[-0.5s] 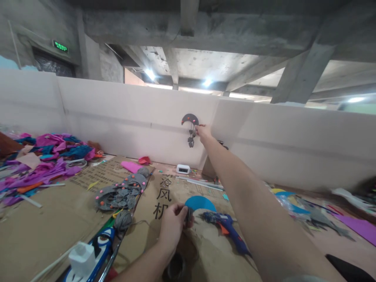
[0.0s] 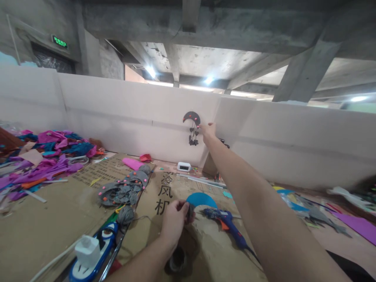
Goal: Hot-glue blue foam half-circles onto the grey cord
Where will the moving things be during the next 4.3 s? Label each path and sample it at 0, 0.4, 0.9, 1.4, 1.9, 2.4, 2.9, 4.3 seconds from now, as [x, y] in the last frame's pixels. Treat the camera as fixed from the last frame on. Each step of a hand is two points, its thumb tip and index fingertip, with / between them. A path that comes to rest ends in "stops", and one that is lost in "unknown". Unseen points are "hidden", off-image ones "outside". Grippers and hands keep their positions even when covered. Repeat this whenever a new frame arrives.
blue foam crescent with grey cord wrapping: [199, 199] [197, 193] [207, 188] [217, 191] [220, 198] [218, 198] [218, 198] [241, 213]
left hand: [191, 201]/[190, 205] [188, 197]/[188, 198] [196, 192]/[195, 193] [206, 199]/[204, 199] [209, 205]/[205, 204] [208, 205]/[205, 204] [207, 204]/[206, 205] [222, 213]/[222, 209]

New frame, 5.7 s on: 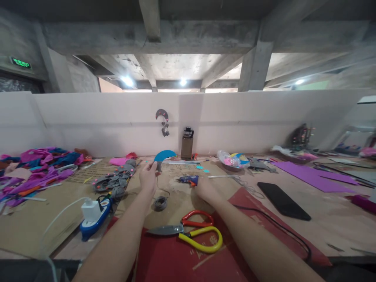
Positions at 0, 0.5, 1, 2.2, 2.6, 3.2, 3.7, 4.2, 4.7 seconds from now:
blue foam crescent with grey cord wrapping: [164, 154] [164, 155] [163, 155] [168, 161] [171, 161] [175, 162] stops
blue hot glue gun: hidden hidden [198, 167] hidden [190, 167] stops
left hand: [158, 162]/[157, 162] [157, 162]/[157, 162] [157, 162]/[156, 162] [163, 166]/[162, 167] [166, 167]/[165, 168] [169, 169]/[169, 168] stops

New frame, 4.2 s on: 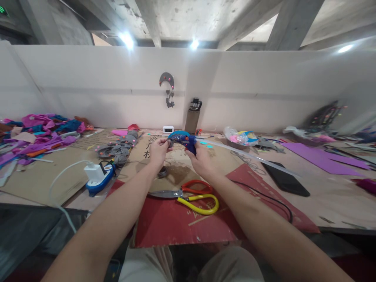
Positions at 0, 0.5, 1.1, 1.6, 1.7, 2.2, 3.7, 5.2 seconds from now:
blue foam crescent with grey cord wrapping: [178, 134] [178, 133] [176, 132] [177, 132] [177, 132] [178, 133] [170, 128] [183, 128]
blue hot glue gun: [189, 141] [190, 141] [190, 141] [189, 141] [190, 141] [189, 141] [193, 142] [184, 153]
left hand: [171, 140]/[170, 141] [170, 140]/[169, 140] [168, 138]/[167, 139] [169, 138]/[168, 139] [170, 139]/[169, 139] [171, 139]/[170, 140] [163, 135]/[162, 136] [172, 135]/[170, 135]
right hand: [188, 150]/[187, 143] [188, 150]/[188, 142] [189, 149]/[189, 141] [189, 150]/[189, 142] [188, 150]/[188, 141] [188, 150]/[188, 141] [189, 151]/[190, 146] [181, 138]/[181, 140]

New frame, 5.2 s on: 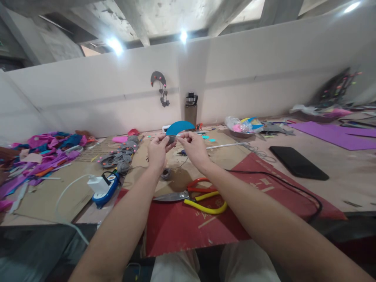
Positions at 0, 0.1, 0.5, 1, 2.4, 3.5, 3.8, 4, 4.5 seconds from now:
blue foam crescent with grey cord wrapping: [180, 127] [180, 126] [182, 127] [182, 126] [175, 132] [165, 131] [166, 129] [165, 130] [169, 129]
left hand: [170, 136]/[168, 136] [170, 136]/[168, 136] [171, 136]/[169, 137] [170, 137]/[169, 136] [179, 142]/[178, 140] [177, 142]/[173, 141] [178, 140]/[174, 140] [175, 138]/[172, 140] [179, 138]/[175, 142]

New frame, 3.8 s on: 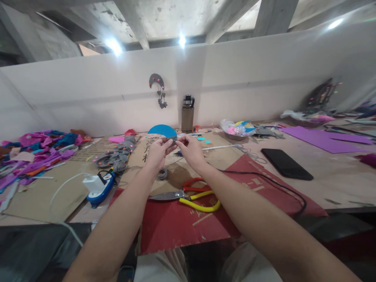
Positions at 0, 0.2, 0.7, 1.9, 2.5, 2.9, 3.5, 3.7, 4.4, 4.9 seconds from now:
blue foam crescent with grey cord wrapping: [163, 130] [162, 131] [166, 129] [152, 129] [152, 129] [153, 129] [153, 131] [154, 131] [159, 132] [161, 132]
blue hot glue gun: [179, 154] [179, 154] [179, 154] [179, 154] [179, 154] [179, 154] [188, 152] [189, 145] [184, 135] [184, 137]
left hand: [175, 140]/[171, 140] [172, 138]/[169, 140] [176, 138]/[172, 142] [160, 137]/[157, 137] [160, 137]/[158, 138] [160, 137]/[158, 139] [160, 140]/[159, 140] [162, 140]/[160, 140] [168, 143]/[165, 143] [169, 143]/[168, 144]
right hand: [177, 141]/[178, 144] [177, 140]/[178, 140] [179, 138]/[179, 140] [201, 135]/[202, 139] [205, 131]/[206, 138] [203, 134]/[204, 139] [193, 161]/[197, 160] [192, 153]/[194, 153] [187, 147]/[186, 140] [187, 149]/[184, 142]

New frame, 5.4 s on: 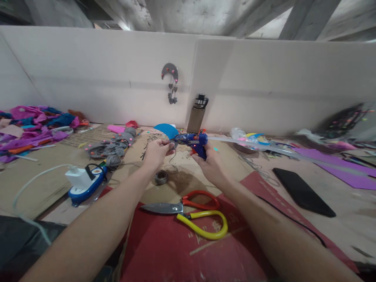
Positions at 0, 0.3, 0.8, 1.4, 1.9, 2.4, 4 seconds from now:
right hand: [194, 154]/[193, 146] [194, 153]/[194, 143] [194, 153]/[194, 142] [194, 153]/[194, 142] [195, 153]/[195, 140] [196, 153]/[196, 139] [199, 150]/[199, 141]

